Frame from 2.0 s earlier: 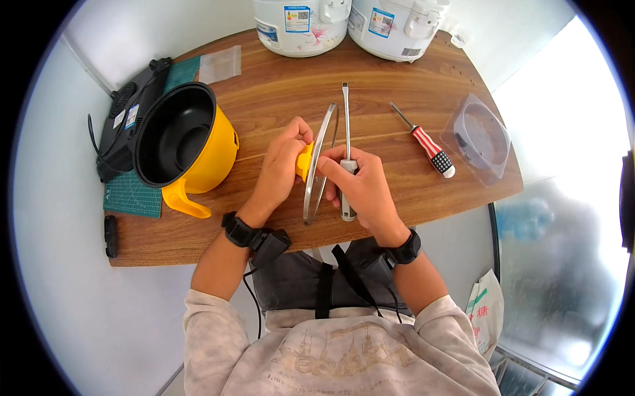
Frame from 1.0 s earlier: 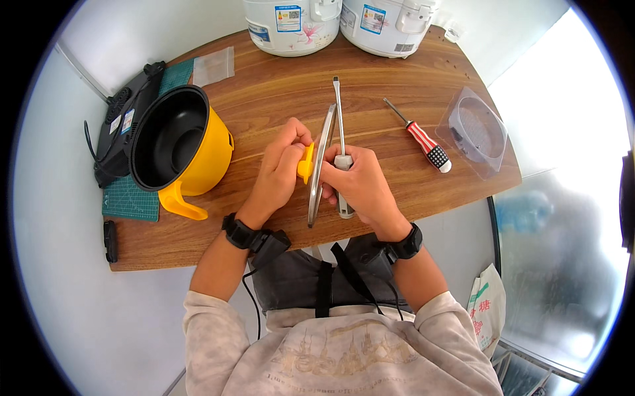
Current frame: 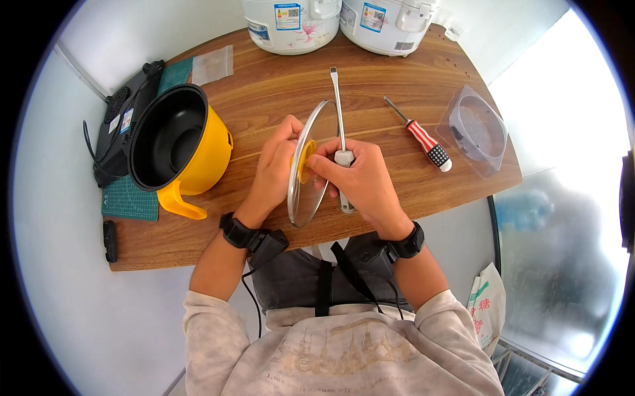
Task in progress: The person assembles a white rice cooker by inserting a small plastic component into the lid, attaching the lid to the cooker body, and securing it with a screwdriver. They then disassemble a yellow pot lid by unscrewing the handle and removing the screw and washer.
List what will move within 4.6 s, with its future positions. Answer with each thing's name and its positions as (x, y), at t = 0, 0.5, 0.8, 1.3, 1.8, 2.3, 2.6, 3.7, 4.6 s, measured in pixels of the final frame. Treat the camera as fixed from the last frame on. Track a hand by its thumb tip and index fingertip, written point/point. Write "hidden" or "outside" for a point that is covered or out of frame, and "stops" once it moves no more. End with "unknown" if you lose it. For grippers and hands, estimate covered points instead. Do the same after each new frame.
round glass pot lid: (313, 163) (314, 163) (312, 163) (310, 159) (311, 163) (311, 154) (313, 150) (323, 145) (330, 154)
yellow lid knob: (305, 161) (302, 162) (302, 161) (300, 158) (300, 159) (289, 139) (286, 133) (272, 134) (279, 138)
gray-handled flathead screwdriver: (343, 155) (342, 159) (341, 159) (339, 159) (339, 157) (334, 153) (339, 152) (396, 150) (395, 151)
left hand: (294, 141)/(303, 146) (292, 143)/(300, 146) (293, 142)/(301, 145) (290, 138)/(302, 143) (292, 137)/(302, 143) (271, 118)/(292, 120) (271, 108)/(296, 116) (287, 125)/(283, 114) (295, 131)/(293, 120)
right hand: (311, 158)/(313, 164) (313, 160)/(312, 170) (312, 166)/(314, 169) (312, 157)/(313, 162) (312, 164)/(315, 166) (316, 157)/(314, 156) (323, 157)/(319, 155) (385, 152)/(390, 147) (384, 150)/(389, 145)

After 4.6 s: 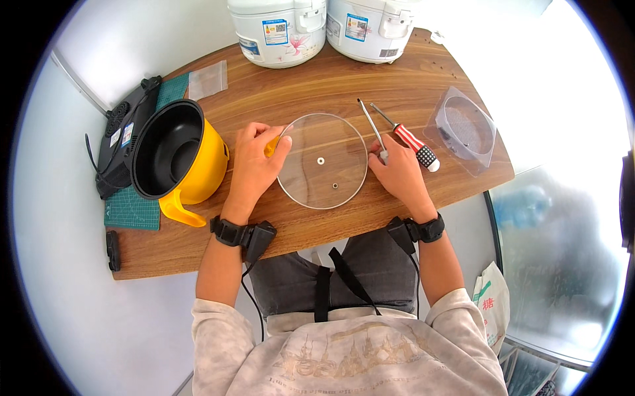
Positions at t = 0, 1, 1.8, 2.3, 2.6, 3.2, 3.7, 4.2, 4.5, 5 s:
yellow lid knob: (271, 148) (260, 154) stops
gray-handled flathead screwdriver: (384, 154) (386, 154) (390, 192) (380, 204) (373, 196) (374, 208) (373, 209) (380, 202) (369, 176) (334, 168)
small white washer: (320, 160) (328, 168) (326, 168) (326, 169) (326, 170) (324, 168) (324, 166) (331, 172) (329, 172) hidden
left hand: (287, 140)/(285, 130) (307, 154)/(308, 136) (301, 155)/(306, 139) (303, 156)/(306, 140) (311, 160)/(308, 141) (309, 159)/(307, 143) stops
right hand: (374, 154)/(378, 150) (378, 154)/(383, 148) (393, 201)/(383, 173) (387, 213)/(377, 195) (385, 212)/(375, 191) (377, 217)/(369, 195) (373, 217)/(368, 195) (377, 208)/(377, 185) (356, 183)/(365, 167) (328, 171)/(336, 165)

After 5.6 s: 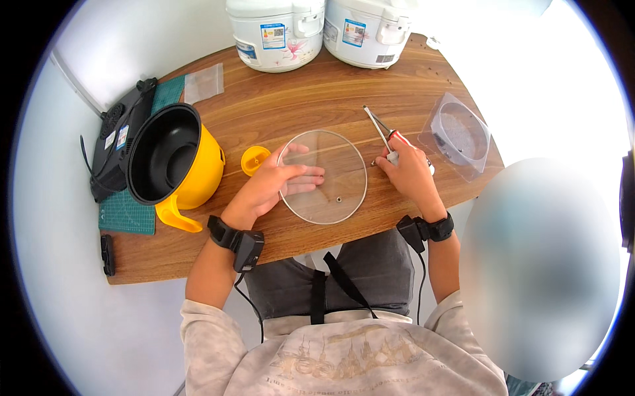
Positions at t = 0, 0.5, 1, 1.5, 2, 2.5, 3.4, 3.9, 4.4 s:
round glass pot lid: (322, 176) (325, 177) (327, 185) (328, 183) (324, 180) (313, 175) (305, 121) stops
yellow lid knob: (256, 160) (256, 160) (252, 162) (268, 140) (351, 111) (358, 110) stops
gray-handled flathead screwdriver: (392, 155) (387, 133) (286, 140) (291, 119) (378, 106) (436, 195) (423, 252) (404, 255) (388, 250)
yellow electric pot with handle: (176, 161) (176, 161) (176, 161) (176, 161) (176, 161) (176, 161) (176, 161) (175, 162) (288, 221)
left hand: (305, 166)/(307, 151) (307, 166)/(309, 153) (307, 170)/(311, 155) (310, 170)/(313, 157) (305, 165)/(311, 156) (287, 150)/(288, 152) (253, 168)/(255, 149) (185, 162)/(170, 167) (199, 220)/(232, 209)
right hand: (379, 158)/(389, 154) (375, 134)/(380, 136) (282, 153)/(284, 156) (281, 131)/(298, 131) (368, 115)/(370, 122) (423, 195)/(417, 186) (410, 255)/(402, 244) (394, 266)/(387, 249) (365, 268)/(353, 206)

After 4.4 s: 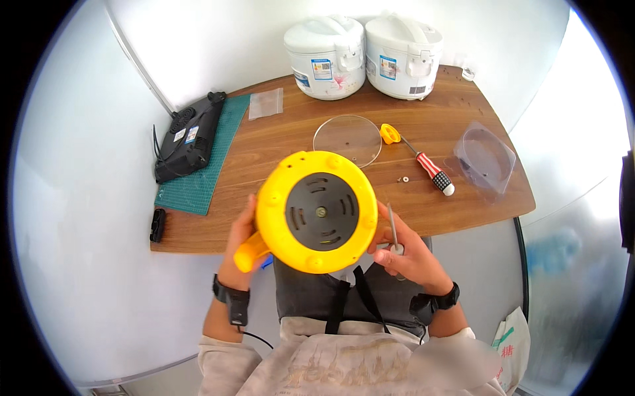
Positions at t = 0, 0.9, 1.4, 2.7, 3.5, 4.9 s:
gray-handled flathead screwdriver: (397, 248) (389, 215) (380, 197) (315, 143) (343, 136) (338, 148)
yellow electric pot with handle: (317, 212) (327, 200) (313, 190) stops
left hand: (249, 199)/(276, 197) (284, 200)/(286, 200) (293, 203)/(282, 167) (331, 210)/(326, 185) (329, 211)/(327, 186) (329, 210)/(326, 192)
right hand: (373, 258)/(373, 209) (365, 226)/(369, 180) (391, 216)/(373, 176) (325, 134)/(313, 109) (349, 114)/(350, 95) (356, 140)/(343, 117)

